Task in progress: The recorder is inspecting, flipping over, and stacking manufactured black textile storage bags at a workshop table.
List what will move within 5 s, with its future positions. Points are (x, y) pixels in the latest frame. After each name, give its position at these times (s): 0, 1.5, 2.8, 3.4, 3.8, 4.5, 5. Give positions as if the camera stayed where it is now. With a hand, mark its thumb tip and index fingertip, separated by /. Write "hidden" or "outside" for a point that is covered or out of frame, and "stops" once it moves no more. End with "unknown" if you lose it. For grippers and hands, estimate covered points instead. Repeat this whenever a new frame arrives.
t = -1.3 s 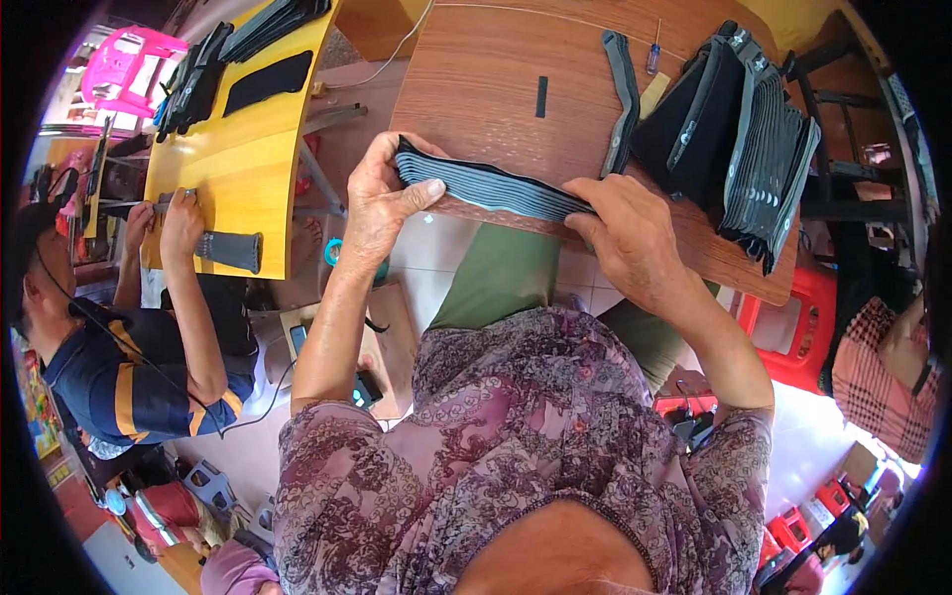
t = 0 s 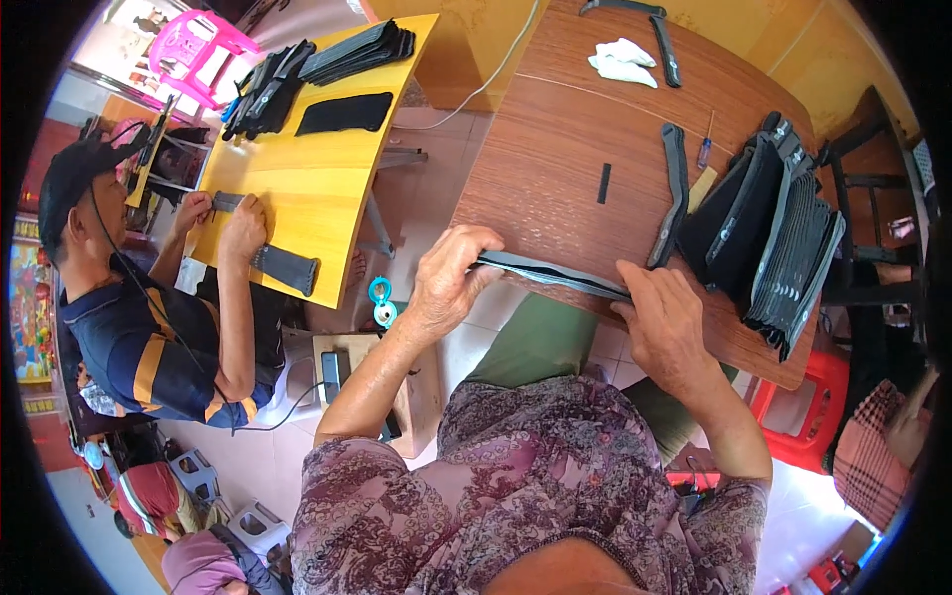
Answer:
stack of black and grey storage bags: (550, 274) (563, 183) (611, 170) stops
stack of black and grey storage bags: (800, 275) (800, 275) (800, 275) (815, 290) (805, 291) (806, 298) (816, 300)
left hand: (504, 274)/(498, 244) (541, 109)/(554, 96) (807, 255)/(816, 241) (793, 258)/(802, 251) (792, 253)/(809, 253) (761, 236)/(802, 250) (768, 241)/(796, 246)
right hand: (626, 306)/(627, 264) (586, 250)/(581, 247) (801, 267)/(798, 261) (832, 283)/(800, 274) (804, 284)/(793, 273) (812, 300)/(812, 301) (830, 281)/(810, 272)

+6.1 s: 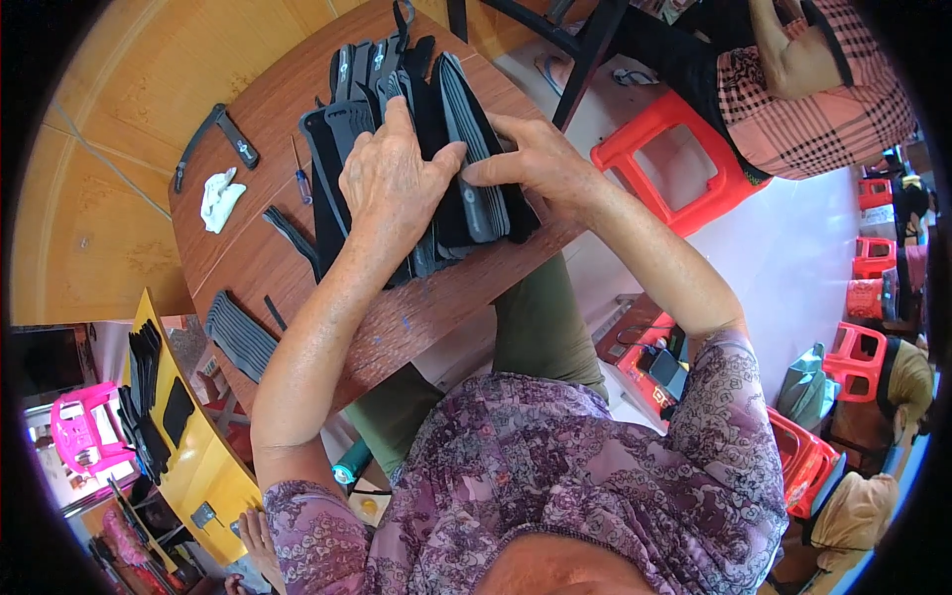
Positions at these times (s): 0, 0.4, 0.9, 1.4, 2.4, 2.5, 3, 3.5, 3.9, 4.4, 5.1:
stack of black and grey storage bags: (476, 152) (483, 158) (573, 125) (525, 152) (487, 221) (490, 222) (505, 262) (492, 264) (490, 266) (484, 274) (490, 297)
left hand: (459, 149)/(395, 113) (439, 158)/(440, 122) (424, 165)/(420, 122) (434, 171)/(416, 135) (481, 259)/(464, 201) (500, 260)/(468, 202) (467, 258)/(467, 218) (460, 261)/(464, 233) (461, 272)/(472, 256) (465, 284)/(476, 279) (481, 325)/(485, 309)
right hand: (472, 174)/(456, 144) (497, 170)/(471, 153) (612, 136)/(594, 119) (556, 177)/(535, 157) (506, 261)/(500, 202) (514, 253)/(500, 210) (522, 251)/(509, 242) (498, 272)/(511, 258) (502, 284)/(524, 273) (493, 300)/(517, 279) (507, 342)/(523, 274)

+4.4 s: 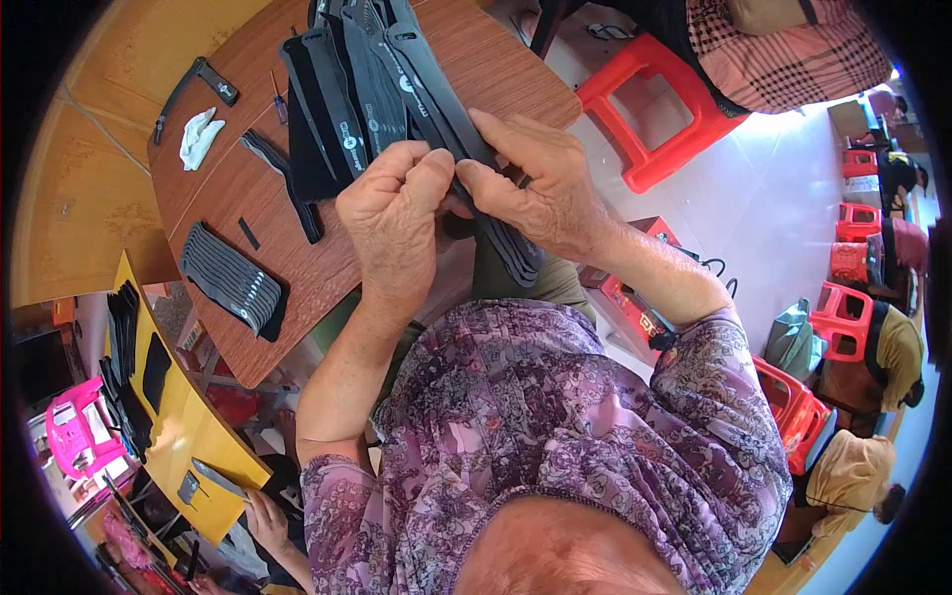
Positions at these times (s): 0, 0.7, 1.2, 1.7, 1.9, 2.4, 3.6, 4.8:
stack of black and grey storage bags: (458, 149) (465, 167) (462, 176) (460, 181) (491, 169) (469, 179) (359, 246) (337, 236)
left hand: (439, 152)/(450, 153) (456, 193)/(461, 178) (479, 243)/(480, 183) (486, 252)/(484, 186) (508, 253)/(461, 155) (480, 212)/(481, 174) (266, 212)/(366, 157) (258, 199)/(345, 150)
right hand: (468, 174)/(492, 156) (484, 214)/(497, 140) (495, 228)/(506, 155) (504, 221)/(500, 156) (520, 216)/(512, 156) (553, 152)/(525, 147) (416, 310)/(399, 256) (417, 326)/(374, 256)

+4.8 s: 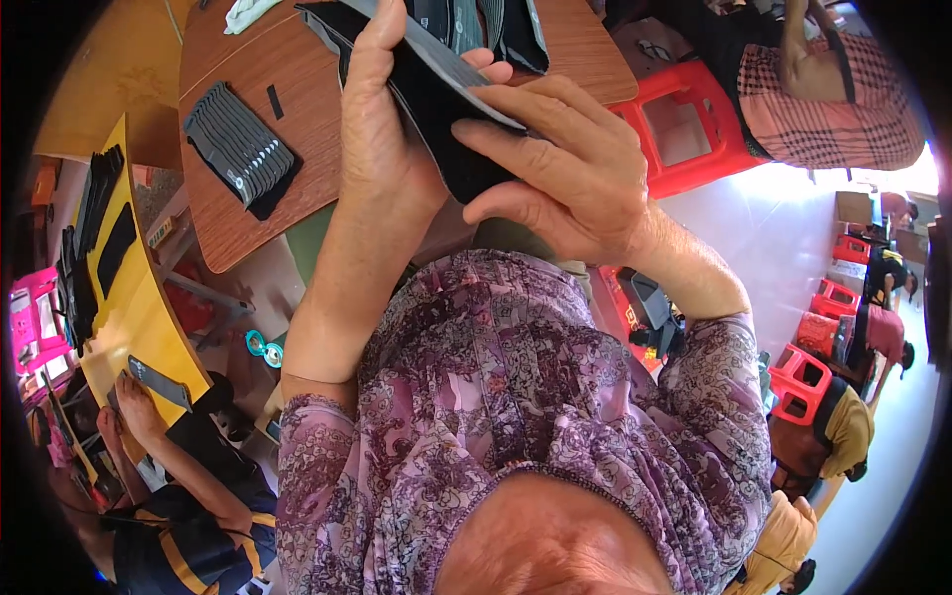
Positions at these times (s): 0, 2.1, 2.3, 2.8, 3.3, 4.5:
stack of black and grey storage bags: (434, 92) (436, 69) (430, 70) (424, 67) (428, 74) (337, 70)
left hand: (370, 18)/(467, 24) outside outside outside outside (213, 64)/(308, 6)
right hand: (477, 221)/(468, 126) (510, 121)/(477, 42) (504, 166)/(463, 59) (504, 130)/(466, 69) (498, 110)/(467, 82) (403, 129)/(364, 109)

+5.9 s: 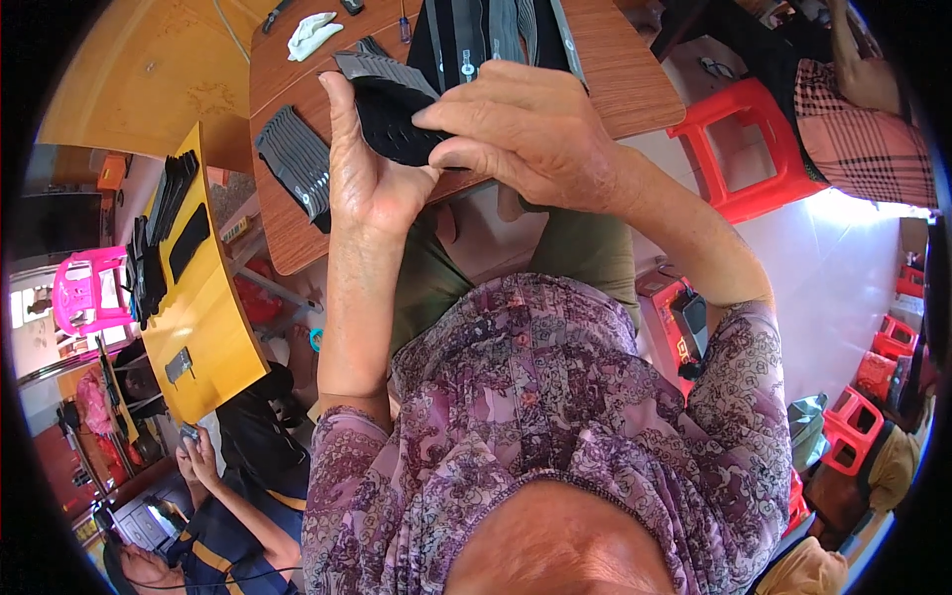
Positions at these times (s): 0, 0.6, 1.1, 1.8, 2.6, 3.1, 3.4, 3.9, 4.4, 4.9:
stack of black and grey storage bags: (393, 113) (437, 69) (459, 66) (452, 71) (453, 79) (452, 103) (445, 140) (452, 143) (408, 174) (401, 166)
single black storage bag: hidden hidden hidden hidden hidden hidden (452, 102) (486, 96) (502, 67) (505, 44)
left hand: (327, 76)/(386, 62) (366, 57)/(449, 59) (488, 100)/(430, 76) (461, 117)/(443, 91) (470, 133)/(468, 116) (389, 102)/(402, 102) (436, 109)/(450, 109) (463, 149)/(437, 113) (377, 193)/(420, 121) (364, 190)/(420, 114)
right hand: (447, 162)/(436, 126) (496, 106)/(505, 90) (527, 112)/(537, 91) (525, 98)/(531, 79) (500, 132)/(506, 114) (523, 166)/(530, 143) (516, 215)/(521, 187) (512, 117)/(510, 108) (567, 66)/(556, 61) (572, 31)/(563, 21)

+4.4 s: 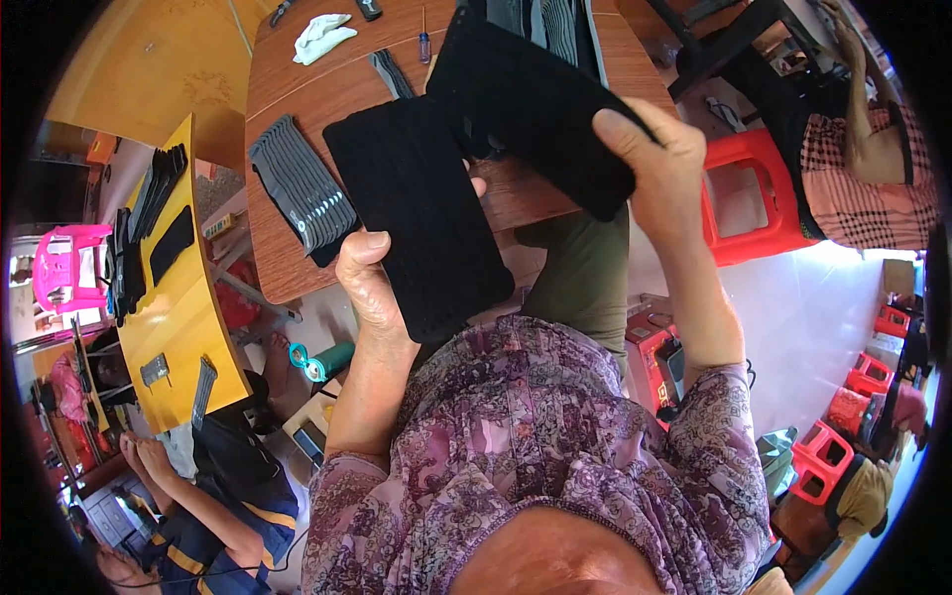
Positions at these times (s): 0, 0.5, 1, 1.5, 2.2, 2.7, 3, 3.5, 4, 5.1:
stack of black and grey storage bags: (419, 216) (413, 207) (414, 212) (418, 212) (444, 177) (446, 175) (463, 179) stops
single black storage bag: (535, 113) (543, 87) (537, 77) (539, 92) (567, 40) stops
left hand: (387, 238)/(434, 155) (375, 235)/(436, 147) (325, 195)/(432, 136) (363, 177)/(446, 137) (442, 162)/(471, 137) (471, 153)/(482, 138) (520, 157)/(476, 119) (470, 152)/(476, 121) (461, 144)/(479, 123) (455, 132)/(482, 132)
right hand: (600, 119)/(588, 110) (612, 82)/(602, 67) (606, 58)/(598, 42) (600, 75)/(596, 66) (500, 223)/(492, 204) (486, 234)/(476, 205) (456, 131)/(471, 129) (457, 135)/(462, 124) (455, 132)/(454, 126) (447, 107)/(464, 136)

